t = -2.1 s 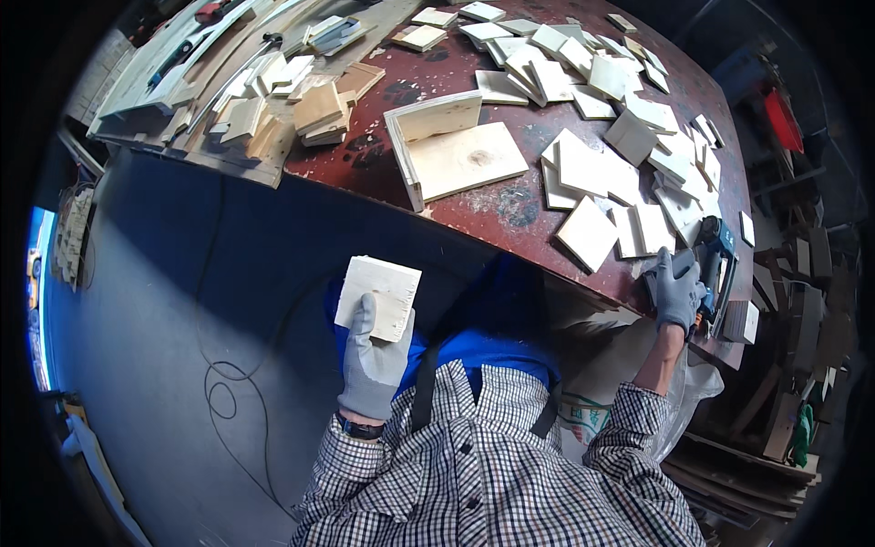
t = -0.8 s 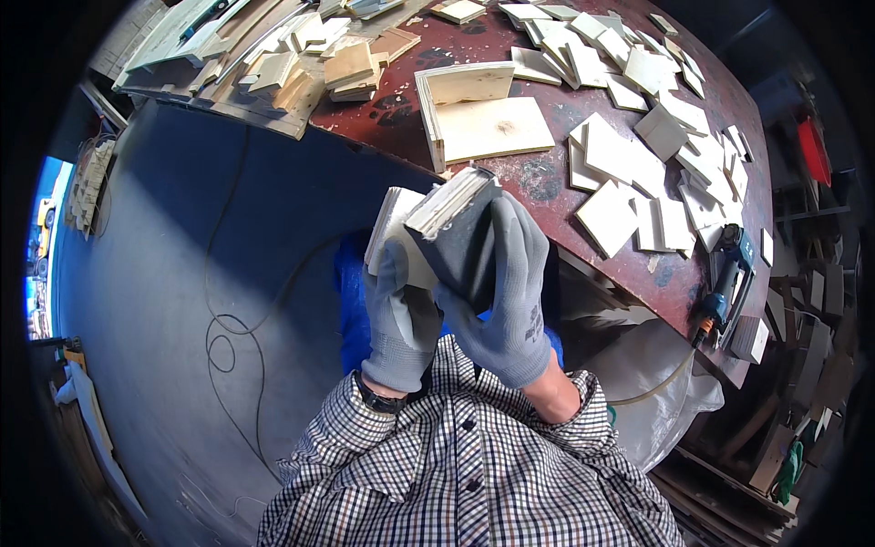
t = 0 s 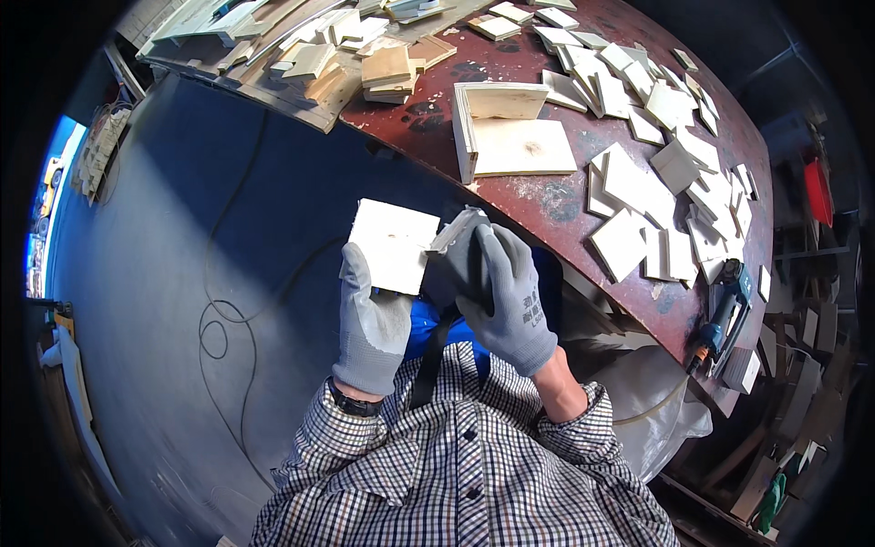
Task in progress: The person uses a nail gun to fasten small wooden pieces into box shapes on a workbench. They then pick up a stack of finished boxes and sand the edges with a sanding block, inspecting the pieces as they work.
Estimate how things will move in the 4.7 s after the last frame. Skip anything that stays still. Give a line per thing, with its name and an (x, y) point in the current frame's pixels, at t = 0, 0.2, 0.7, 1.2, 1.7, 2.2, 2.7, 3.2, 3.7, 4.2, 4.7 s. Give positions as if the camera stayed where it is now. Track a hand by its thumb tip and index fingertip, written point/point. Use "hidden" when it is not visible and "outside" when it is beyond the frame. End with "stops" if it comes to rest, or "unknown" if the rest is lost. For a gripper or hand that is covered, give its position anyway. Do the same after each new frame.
layered plywood block: (392, 246) (386, 249) (389, 265) (382, 258) (378, 251) (405, 239) (399, 239) (370, 243) (366, 255) (371, 226) (366, 253)
dark gray sanding block: (459, 256) (493, 246) (487, 241) (486, 240) (464, 254) (432, 279) (419, 261) (407, 256) (407, 231) (380, 278) (474, 230)
left hand: (340, 250)/(383, 222) (337, 255)/(374, 227) (336, 268)/(380, 245) (323, 264)/(373, 241) (320, 260)/(368, 234) (385, 259)/(417, 234) (384, 246)/(417, 224) (358, 260)/(391, 232) (324, 254)/(378, 226) (320, 254)/(384, 228) (306, 260)/(373, 221)
right hand: (470, 299)/(483, 229) (488, 292)/(521, 217) (485, 281)/(506, 213) (483, 281)/(508, 211) (479, 296)/(480, 227) (448, 312)/(444, 252) (431, 293)/(429, 229) (424, 289)/(410, 227) (429, 286)/(432, 199) (412, 316)/(396, 258) (456, 284)/(506, 204)

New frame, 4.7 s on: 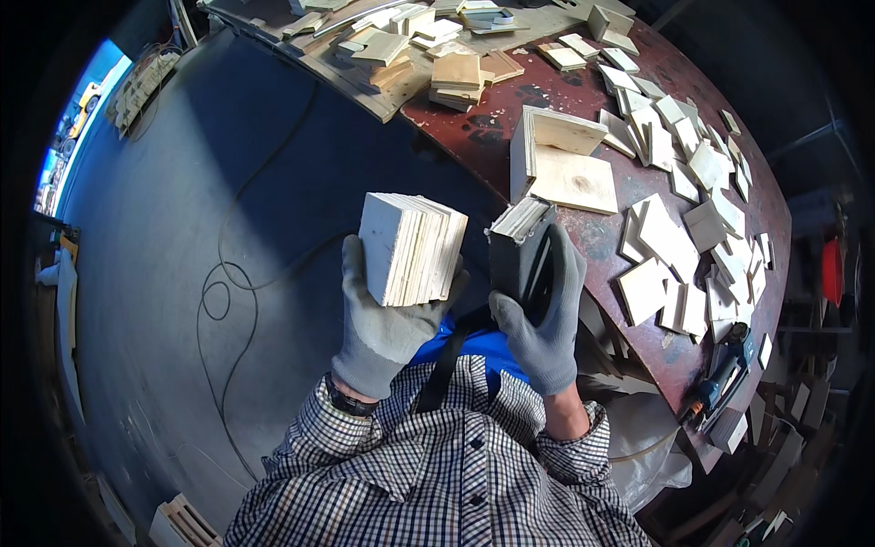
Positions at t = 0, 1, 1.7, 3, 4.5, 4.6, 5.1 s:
layered plywood block: (412, 249) (419, 251) (458, 263) (451, 241) (443, 241) stops
dark gray sanding block: (521, 250) (528, 264) (504, 305) (527, 264) (500, 279) (538, 274) (520, 273)
left hand: (349, 242)/(426, 219) (361, 247)/(434, 224) (455, 301)/(442, 248) (452, 277)/(438, 223) (389, 231)/(442, 219) (368, 227)/(427, 217) (382, 233)/(429, 221)
right hand: (494, 298)/(556, 232) (530, 279)/(546, 225) (482, 320)/(520, 257) (552, 285)/(531, 251) (496, 310)/(511, 280) (520, 305)/(560, 262) (506, 305)/(548, 257)

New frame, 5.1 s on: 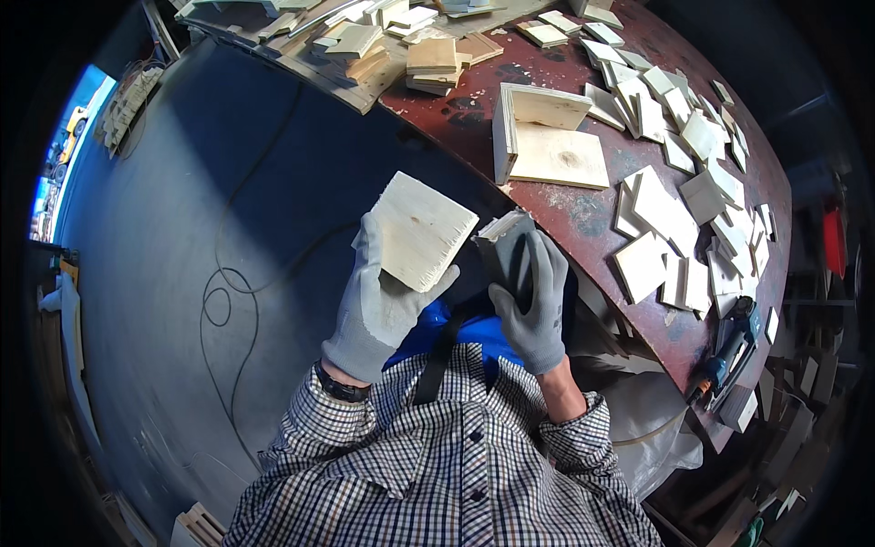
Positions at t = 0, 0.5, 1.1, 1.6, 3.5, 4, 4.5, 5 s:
layered plywood block: (420, 231) (411, 245) (410, 273) (418, 276) (419, 289) (432, 295) (432, 291) (415, 283)
dark gray sanding block: (507, 254) (448, 264) (460, 252) (485, 249) (485, 217) (477, 231) (479, 224) (493, 299)
left hand: (358, 226)/(408, 209) (446, 297)/(422, 234) (442, 309)/(408, 242) (430, 321)/(388, 244) (428, 339)/(391, 252) (439, 343)/(403, 254) (442, 344)/(401, 247) (422, 320)/(392, 259)
right hand: (496, 289)/(535, 236) (466, 328)/(452, 262) (465, 307)/(468, 242) (484, 287)/(496, 229) (483, 249)/(500, 199) (481, 276)/(486, 217) (482, 271)/(485, 214) (491, 343)/(504, 277)

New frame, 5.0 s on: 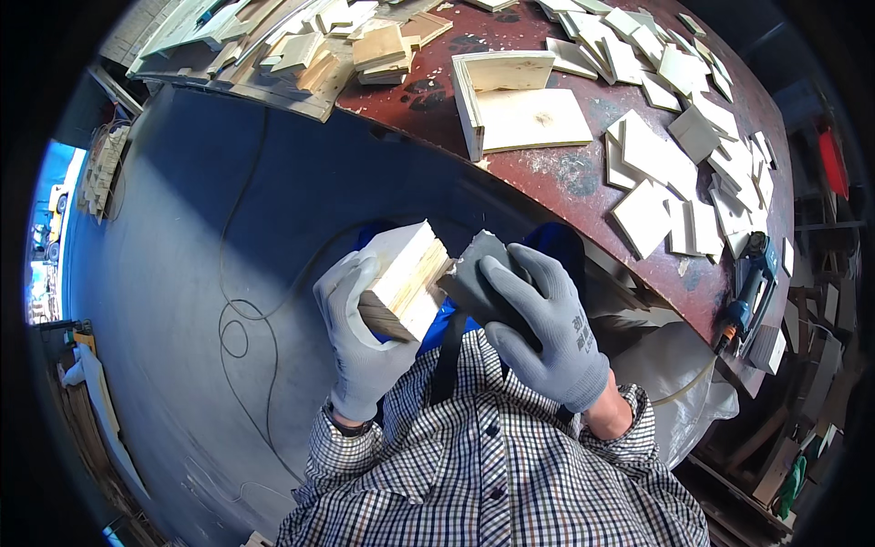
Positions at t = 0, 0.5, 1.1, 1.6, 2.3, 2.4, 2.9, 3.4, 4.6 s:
layered plywood block: (403, 282) (412, 282) (394, 267) (379, 259) (410, 321) (398, 313) (395, 302) (383, 288) (399, 280)
dark gray sanding block: (485, 283) (477, 290) (498, 276) (481, 292) (441, 255) (484, 246) (512, 281) (490, 300) (454, 245)
left hand: (420, 316)/(372, 263) (427, 327)/(407, 296) (408, 308)/(391, 288) (408, 301)/(378, 291) (418, 352)/(413, 359) (414, 350)/(397, 358) (419, 336)/(383, 339) (411, 316)/(339, 299) (383, 333)/(381, 267)
right hand: (493, 328)/(492, 258) (486, 351)/(480, 279) (508, 331)/(510, 261) (495, 349)/(492, 277) (469, 303)/(440, 231) (501, 285)/(485, 224) (534, 319)/(507, 250) (522, 344)/(499, 264) (466, 274)/(465, 207)

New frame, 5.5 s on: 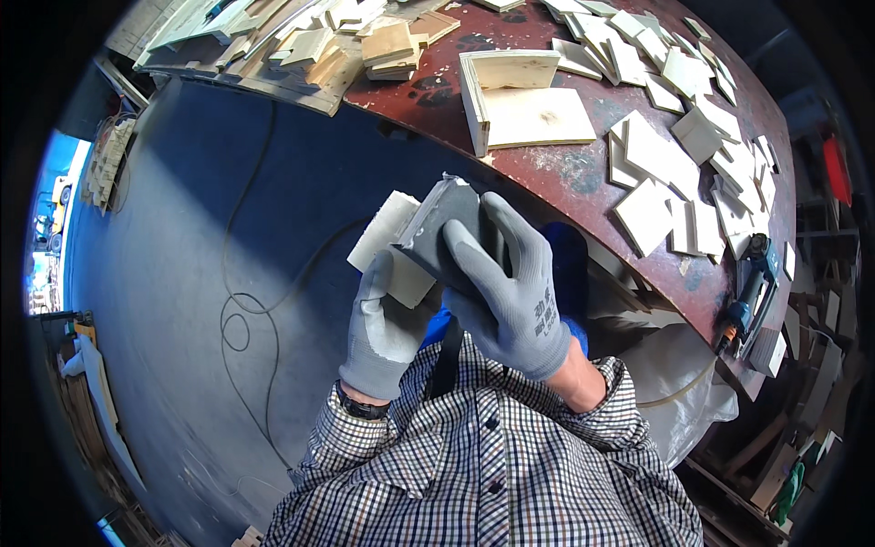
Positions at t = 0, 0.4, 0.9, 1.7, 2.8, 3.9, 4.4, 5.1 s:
layered plywood block: (390, 248) (400, 260) (389, 249) (442, 267) (382, 235) (394, 260) (361, 242) (366, 262)
dark gray sanding block: (446, 235) (496, 214) (507, 238) (499, 261) (473, 270) (441, 195) (478, 257) (372, 199)
left hand: (380, 256)/(407, 227) (357, 263)/(399, 246) (358, 258)/(387, 239) (392, 272)/(383, 232) (322, 251)/(368, 215) (322, 264)/(387, 217) (296, 261)/(345, 215) (325, 261)/(385, 218)
right hand: (461, 293)/(454, 229) (504, 255)/(518, 180) (516, 264)/(521, 203) (503, 268)/(490, 215) (491, 325)/(495, 249) (455, 244)/(458, 169) (491, 299)/(487, 245) (394, 260)/(370, 195)

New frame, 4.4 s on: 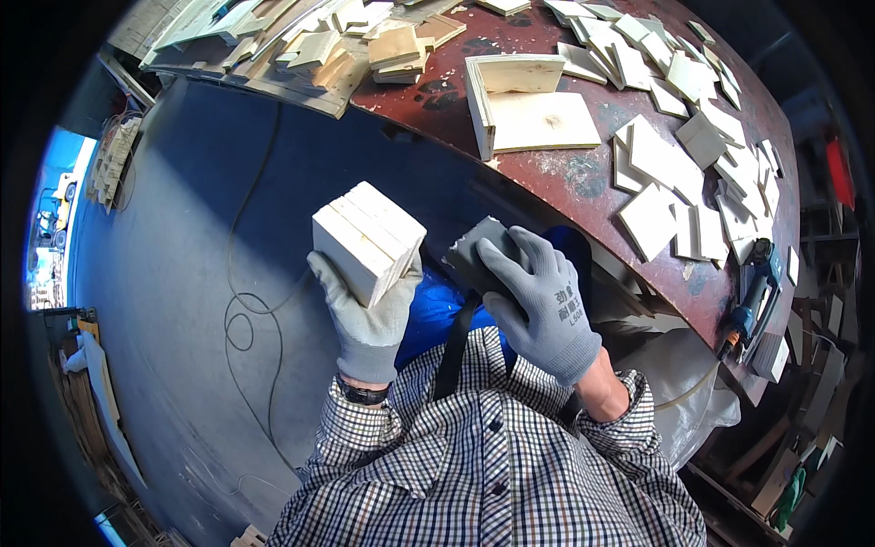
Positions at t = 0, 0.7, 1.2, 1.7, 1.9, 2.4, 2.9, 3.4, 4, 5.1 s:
layered plywood block: (366, 242) (371, 262) (356, 239) (370, 241) (378, 240) (391, 228) (381, 243) (377, 245) stops
dark gray sanding block: (483, 258) (379, 199) (509, 227) (499, 228) (497, 224) (396, 292) (472, 187) (500, 215) (505, 211) (508, 216)
left hand: (301, 260)/(351, 215) (330, 260)/(391, 218) (340, 242)/(387, 217) (348, 246)/(401, 217) (357, 245)/(411, 220) (402, 284)/(429, 238) (348, 267)/(380, 229) (337, 258)/(372, 229) (316, 260)/(382, 214) (343, 258)/(405, 225)
right hand: (495, 301)/(491, 247) (399, 260)/(377, 195) (515, 266)/(533, 206) (506, 268)/(523, 204) (502, 268)/(522, 201) (438, 334)/(391, 322) (477, 242)/(500, 159) (501, 245)/(523, 185) (500, 245)/(541, 180) (502, 251)/(544, 188)

